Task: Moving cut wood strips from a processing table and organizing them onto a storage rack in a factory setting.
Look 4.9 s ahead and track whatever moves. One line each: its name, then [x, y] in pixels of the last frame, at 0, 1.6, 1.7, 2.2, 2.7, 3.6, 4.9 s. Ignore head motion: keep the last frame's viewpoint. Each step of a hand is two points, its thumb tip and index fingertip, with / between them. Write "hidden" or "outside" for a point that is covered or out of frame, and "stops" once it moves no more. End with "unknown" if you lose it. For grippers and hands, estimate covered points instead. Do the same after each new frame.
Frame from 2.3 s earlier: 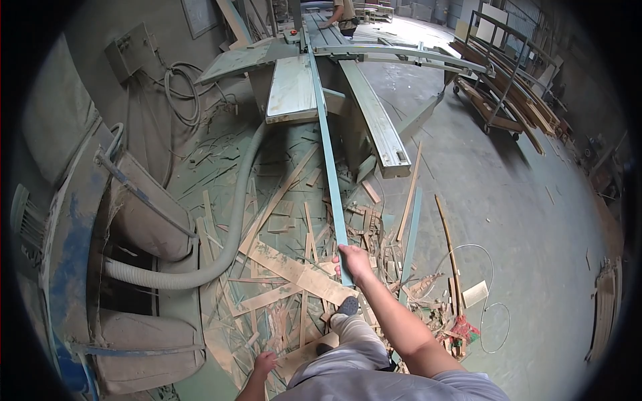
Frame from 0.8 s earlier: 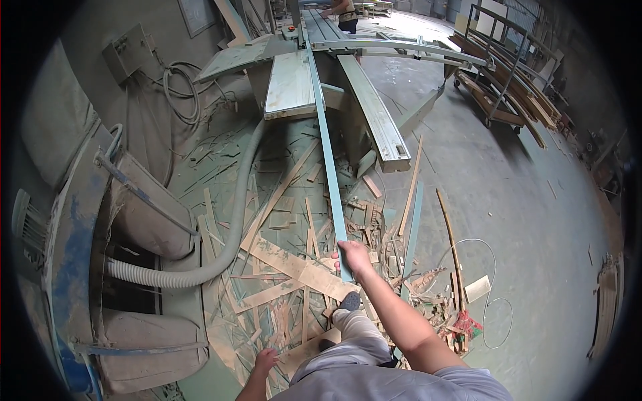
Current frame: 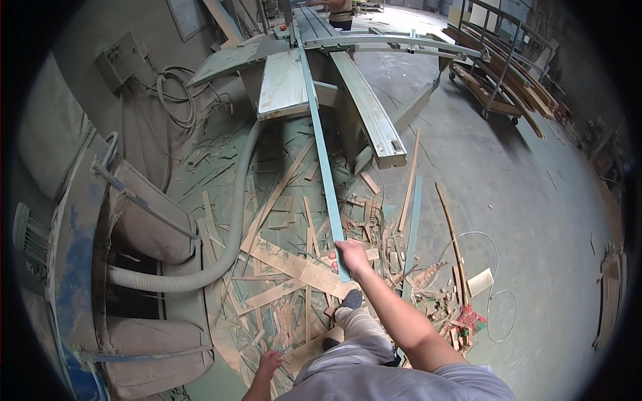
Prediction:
long teal wood strip: [324, 162] [323, 160] [322, 161] [322, 161] [323, 166] [324, 174] [328, 211]
right hand: [339, 241]/[337, 247] [339, 240]/[335, 246] [339, 240]/[335, 246] [339, 242]/[336, 248] [341, 255]/[339, 262] [341, 254]/[338, 261] [349, 305]/[347, 312]

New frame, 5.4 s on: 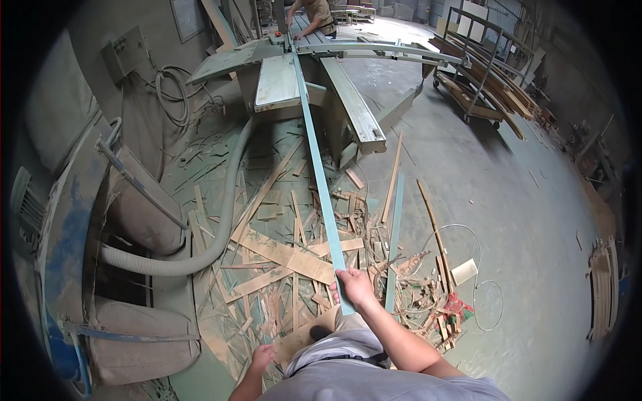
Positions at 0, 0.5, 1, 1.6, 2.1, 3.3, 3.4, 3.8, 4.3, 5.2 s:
long teal wood strip: [320, 178] [324, 189] [331, 196] [329, 199] [333, 209] [349, 271] [352, 279] [358, 295] [398, 343] [386, 280]
left hand: [273, 346]/[273, 346] [274, 349]/[275, 349] [278, 362]/[278, 361] [277, 372]/[277, 371] [278, 375]/[278, 373] [365, 376]/[368, 378] [370, 390]/[371, 393] [369, 384]/[377, 382] [403, 375]/[405, 377] [412, 373]/[411, 375]
right hand: [339, 270]/[338, 278] [343, 284]/[341, 291] [349, 288]/[346, 294] [346, 287]/[343, 294] [350, 294]/[347, 301] [369, 378]/[367, 386] [373, 391]/[369, 399] outside outside outside/[432, 400]

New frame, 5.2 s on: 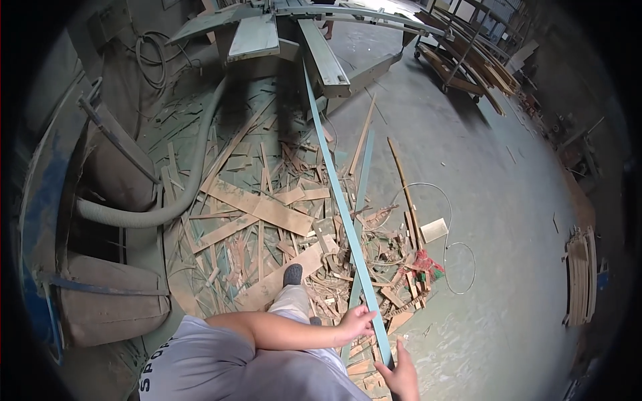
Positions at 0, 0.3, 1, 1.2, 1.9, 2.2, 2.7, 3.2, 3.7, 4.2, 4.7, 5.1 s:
long teal wood strip: [341, 204] [346, 190] [342, 149] [340, 154] [344, 163] [394, 160] [451, 124] [486, 105] [508, 101] [504, 90] [499, 75] [496, 64]
left hand: [375, 313]/[375, 316] [356, 262]/[360, 271] [354, 209]/[352, 211] [349, 222]/[351, 226] [352, 162]/[352, 164] [411, 160]/[410, 162] [475, 129]/[474, 130] [495, 111]/[494, 112] [512, 107]/[511, 108] [509, 93]/[508, 94] [503, 78]/[502, 79] [494, 63]/[493, 64]
right hand: [384, 367]/[400, 347] [387, 371]/[393, 361] [381, 259]/[396, 250] [364, 260]/[369, 264] [413, 307]/[425, 312] [466, 283]/[475, 287] [500, 230]/[505, 236] [498, 176]/[500, 181] [512, 154]/[512, 158] [521, 129]/[521, 133] [521, 103]/[522, 106] [514, 82]/[515, 85]

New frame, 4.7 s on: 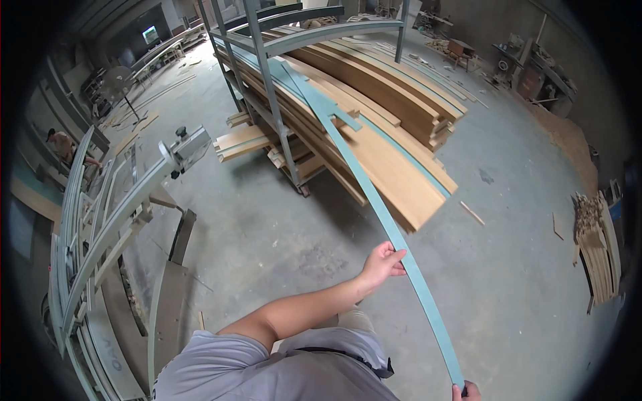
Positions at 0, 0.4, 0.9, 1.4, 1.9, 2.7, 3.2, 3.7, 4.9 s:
long teal wood strip: [386, 221] [365, 121] [317, 71] [302, 66] [315, 77] [306, 60] [320, 79] [322, 78] [313, 81]
left hand: [405, 248]/[402, 251] [359, 137]/[361, 140] [321, 92]/[323, 85] [321, 74]/[324, 76] [321, 84]/[314, 84] [327, 83]/[330, 79] [317, 90]/[321, 86] [315, 85]/[316, 78] [316, 89]/[313, 78]
right hand: [459, 383]/[465, 379] [459, 230]/[465, 231] [355, 102]/[366, 107] [317, 81]/[319, 81] [350, 104]/[356, 103] [353, 100]/[358, 100] [354, 109]/[359, 109] [375, 119]/[377, 122] [356, 101]/[359, 100]

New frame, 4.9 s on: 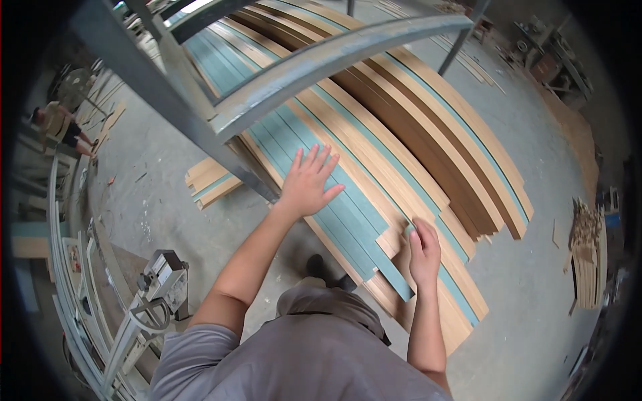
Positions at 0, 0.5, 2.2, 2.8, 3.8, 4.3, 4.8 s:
long teal wood strip: [339, 177] [312, 141] hidden hidden hidden hidden hidden
left hand: [343, 186]/[336, 155] [362, 212]/[358, 179] outside/[285, 400] outside outside outside outside
right hand: [414, 236]/[416, 223] [404, 279]/[404, 263] [251, 388]/[244, 380] outside outside outside outside

